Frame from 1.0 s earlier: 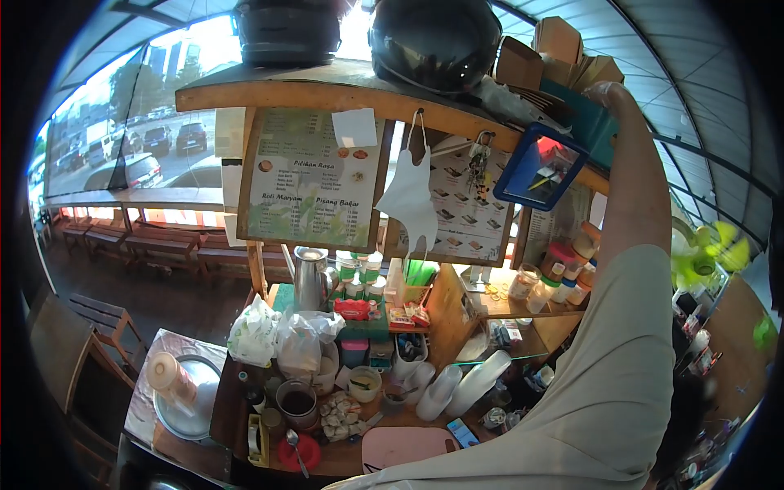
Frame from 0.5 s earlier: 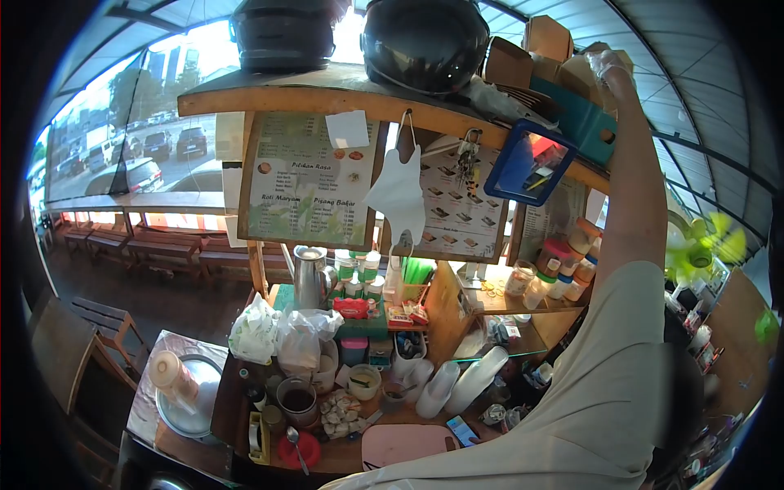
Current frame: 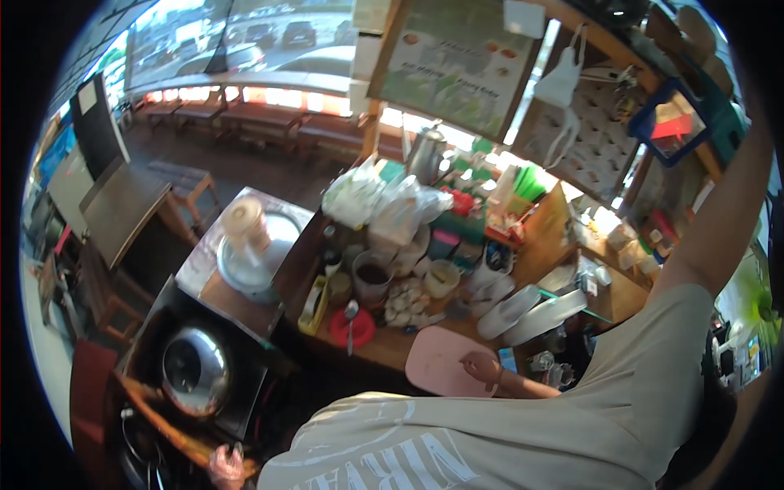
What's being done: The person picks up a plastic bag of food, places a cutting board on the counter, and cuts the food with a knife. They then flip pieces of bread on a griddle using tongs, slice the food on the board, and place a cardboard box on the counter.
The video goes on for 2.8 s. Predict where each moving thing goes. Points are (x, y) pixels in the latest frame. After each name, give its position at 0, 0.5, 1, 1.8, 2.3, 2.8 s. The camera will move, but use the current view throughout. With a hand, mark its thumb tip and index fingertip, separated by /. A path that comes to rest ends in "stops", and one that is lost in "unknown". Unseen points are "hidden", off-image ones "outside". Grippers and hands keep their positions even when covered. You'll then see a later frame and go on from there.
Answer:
brown cardboard food box: (682, 120) (523, 240) (206, 376) (253, 335) (297, 273) (277, 291)
left hand: (235, 452)/(226, 448) (236, 455)/(226, 450) (191, 444)/(151, 422) (227, 342)/(221, 334) (255, 277)/(262, 266) (246, 291)/(234, 280)

